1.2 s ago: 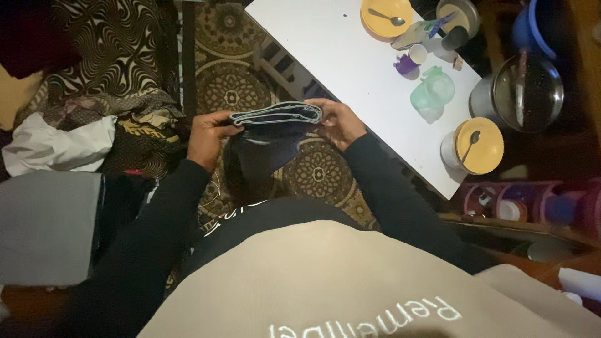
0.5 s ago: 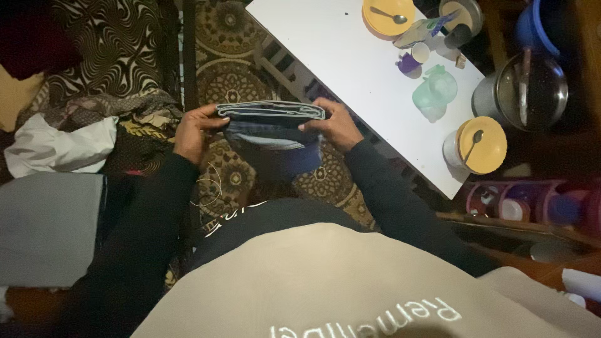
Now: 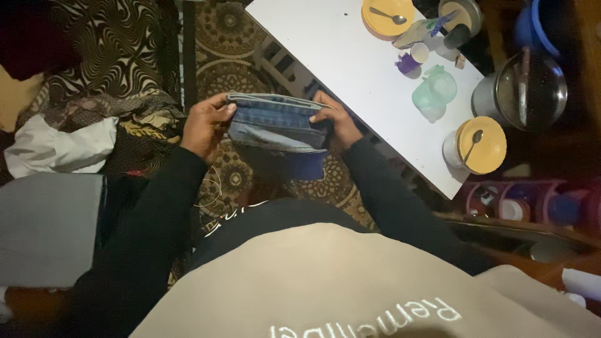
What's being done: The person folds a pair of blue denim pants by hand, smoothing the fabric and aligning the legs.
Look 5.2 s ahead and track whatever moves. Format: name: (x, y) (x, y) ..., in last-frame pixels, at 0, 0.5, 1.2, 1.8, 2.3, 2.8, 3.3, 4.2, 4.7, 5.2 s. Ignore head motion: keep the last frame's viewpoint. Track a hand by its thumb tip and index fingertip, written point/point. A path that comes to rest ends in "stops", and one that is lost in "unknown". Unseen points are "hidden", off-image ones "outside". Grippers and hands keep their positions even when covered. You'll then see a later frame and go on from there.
blue denim pants: (277, 137) (280, 133) (264, 127) (268, 121) (270, 121) (272, 117) (272, 131) (272, 135) stops
left hand: (232, 106)/(240, 99) (249, 126)/(249, 119) (234, 102)/(239, 109) (229, 105)/(232, 112) (237, 123)/(238, 121) (237, 124)/(240, 120) (228, 100)/(239, 109) (212, 103)/(229, 103) (217, 110)/(217, 116) (219, 119)/(221, 121)
right hand: (315, 119)/(321, 113) (320, 108)/(325, 110) (309, 120)/(301, 118) (310, 107)/(307, 92) (315, 121)/(319, 113) (320, 105)/(323, 89) (305, 134)/(295, 124) (323, 121)/(318, 120) (323, 120)/(317, 113) (328, 110)/(324, 86)

